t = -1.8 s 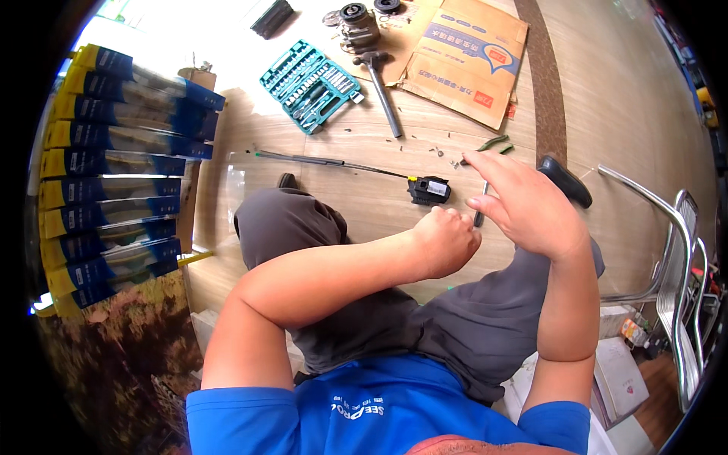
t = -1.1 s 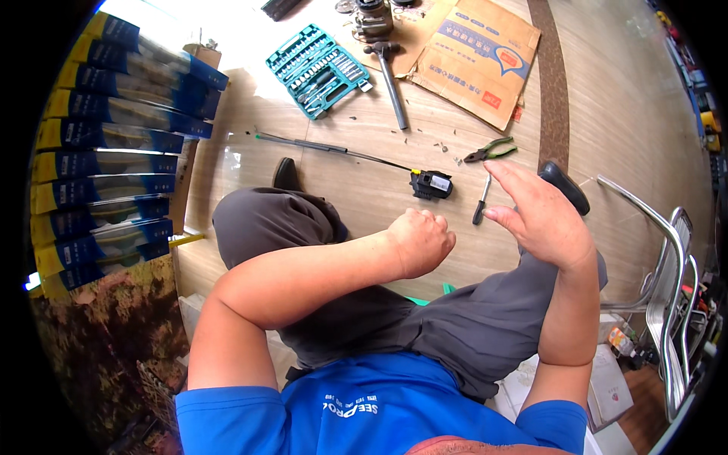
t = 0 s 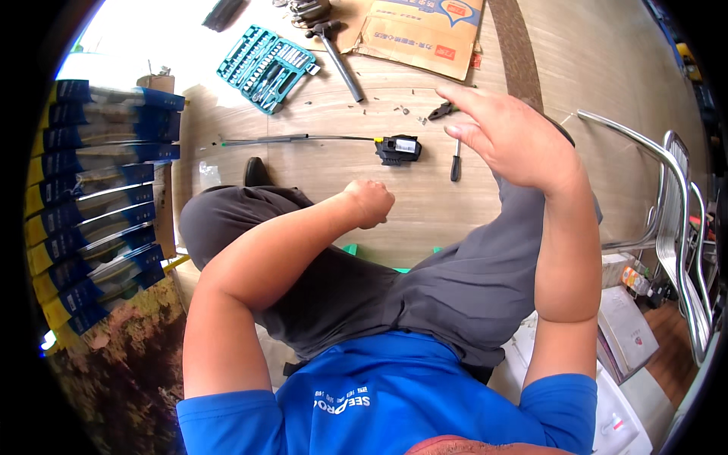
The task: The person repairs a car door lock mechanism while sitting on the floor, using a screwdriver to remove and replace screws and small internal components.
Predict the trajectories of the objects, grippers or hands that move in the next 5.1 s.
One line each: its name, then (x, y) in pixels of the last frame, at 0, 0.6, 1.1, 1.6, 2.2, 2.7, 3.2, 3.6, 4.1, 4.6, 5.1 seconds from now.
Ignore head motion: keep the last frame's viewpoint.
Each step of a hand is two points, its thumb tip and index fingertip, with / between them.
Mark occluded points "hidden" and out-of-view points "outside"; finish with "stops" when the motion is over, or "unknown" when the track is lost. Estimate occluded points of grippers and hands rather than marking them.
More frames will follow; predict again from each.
black-handled screwdriver: (457, 157) (457, 157) (457, 157) (457, 153) (464, 126) (423, 85) (410, 87) (424, 85) (442, 109) (435, 136) (427, 136)
left hand: (383, 222)/(381, 206) (397, 239)/(397, 220) (397, 249)/(398, 237) (386, 238)/(385, 233) (403, 230)/(400, 225) (411, 208)/(407, 203) (404, 199)/(402, 194) (383, 210)/(386, 196) (383, 233)/(390, 213) (374, 211)/(369, 196) (405, 153)/(385, 139)
right hand: (454, 128)/(448, 93) (436, 136)/(429, 123) (458, 174)/(463, 178) (453, 161)/(465, 161) (454, 134)/(456, 135) (416, 94)/(420, 94) (415, 96)/(417, 98) (417, 96)/(417, 97) (435, 120)/(436, 117) (423, 146)/(424, 144) (410, 142)/(408, 142)

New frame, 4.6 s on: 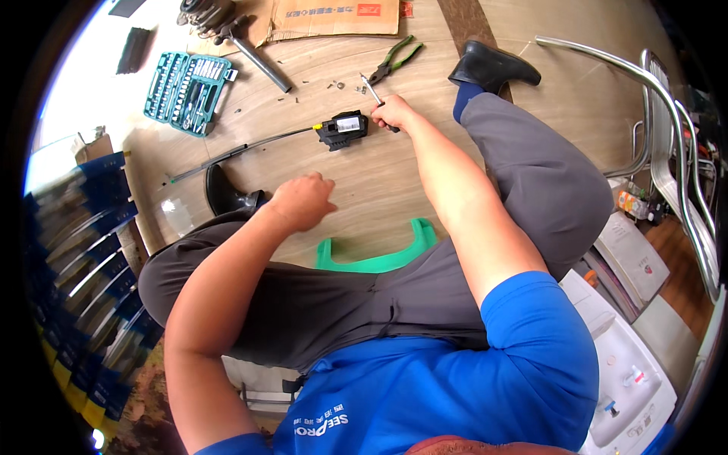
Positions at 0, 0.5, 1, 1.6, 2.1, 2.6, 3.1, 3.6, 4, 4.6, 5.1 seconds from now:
black-handled screwdriver: (380, 104) (370, 106) (377, 127) (369, 122) (364, 120) (360, 122) (371, 97) (362, 126) (352, 125) (345, 126) (338, 127)
black car door lock mechanism with cable: (342, 130) (343, 124) (343, 146) (346, 145) stops
left hand: (333, 208)/(324, 192) (353, 131)/(328, 122) (346, 151)/(327, 144) (354, 152)/(330, 144) (359, 150)/(336, 143) (358, 151)/(336, 145) (356, 151)/(336, 146) (358, 151)/(338, 141) stops
right hand: (372, 117)/(372, 114) (357, 117)/(355, 116) (363, 137)/(363, 137) (363, 135)/(364, 131) (365, 134)/(366, 129) (358, 135)/(364, 132) (405, 109)/(399, 97) (397, 137)/(392, 132) (387, 134)/(387, 135) (379, 138)/(383, 136) (370, 135)/(371, 132)

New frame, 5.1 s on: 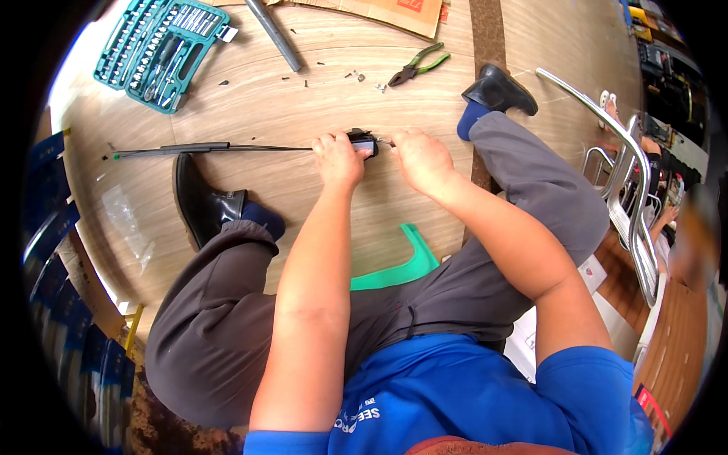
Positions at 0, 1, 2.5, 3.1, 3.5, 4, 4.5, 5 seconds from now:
right hand: (402, 149)/(400, 144) (399, 145)/(397, 137) (404, 132)/(404, 125) (397, 140)/(400, 129) (398, 132)/(404, 129) (403, 141)/(401, 138) (407, 133)/(405, 129) (398, 137)/(399, 133)

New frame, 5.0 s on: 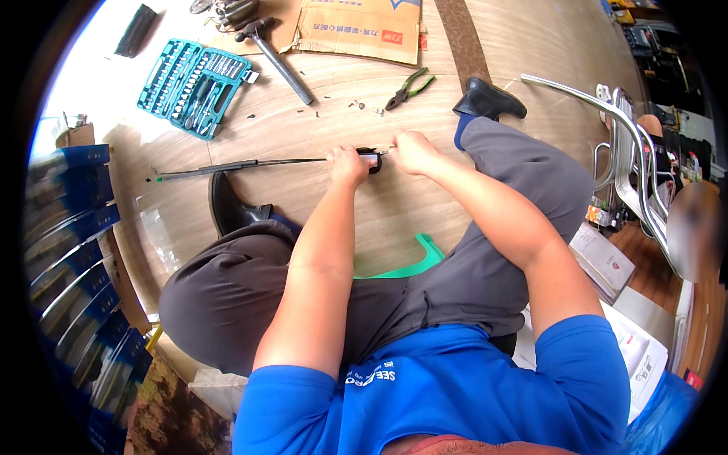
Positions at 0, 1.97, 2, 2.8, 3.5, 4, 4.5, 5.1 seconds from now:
right hand: (397, 147)/(398, 146) (394, 151)/(392, 146) (394, 152)/(393, 147) (398, 153)/(398, 154) (395, 157)/(396, 154) (396, 164)/(401, 159) (397, 165)/(399, 164) (397, 161)/(400, 158)

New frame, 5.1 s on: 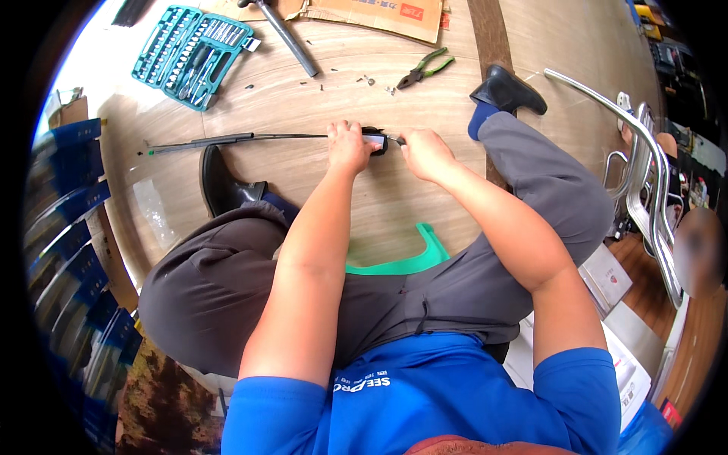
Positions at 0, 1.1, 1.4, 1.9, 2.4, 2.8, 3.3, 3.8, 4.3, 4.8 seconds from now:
black-handled screwdriver: (399, 141) (397, 141) (398, 141) (402, 139) (404, 138) (403, 139) (398, 135) (406, 131) (406, 129) (404, 120)
right hand: (402, 147)/(405, 144) (404, 148)/(405, 136) (402, 145)/(409, 140) (407, 142)/(410, 138) (405, 141)/(406, 139) (412, 145)/(402, 132) (407, 137)/(402, 134) (410, 134)/(408, 127) (410, 131)/(409, 123) (409, 125)/(411, 116)

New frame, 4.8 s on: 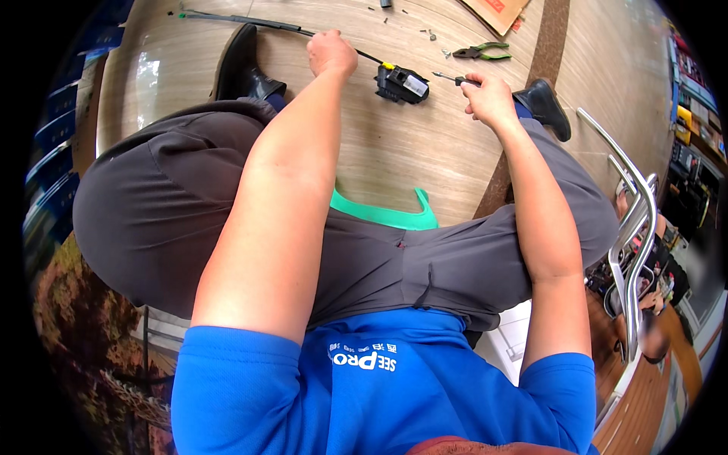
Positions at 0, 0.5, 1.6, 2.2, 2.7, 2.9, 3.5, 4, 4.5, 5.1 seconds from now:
black-handled screwdriver: (458, 80) (459, 76) (528, 57) (526, 58) (540, 39) (545, 42) (534, 41) (525, 40) (502, 42) (422, 82)
small dark screw: (386, 20) (386, 20) hidden hidden hidden (359, 80) (373, 69) hidden hidden hidden
left hand: (350, 43)/(340, 36) (371, 82)/(370, 49) (378, 21)/(373, 19) (375, 22)/(371, 23) (353, 62)/(355, 65) (355, 74)/(356, 77) (367, 64)/(365, 68) (368, 67)/(363, 69) (375, 69)/(370, 71) (378, 76)/(380, 77)
right hand: (463, 85)/(465, 80) (463, 80)/(466, 74) (546, 78)/(537, 63) (543, 78)/(535, 65) (566, 70)/(550, 47) (565, 68)/(549, 45) unknown

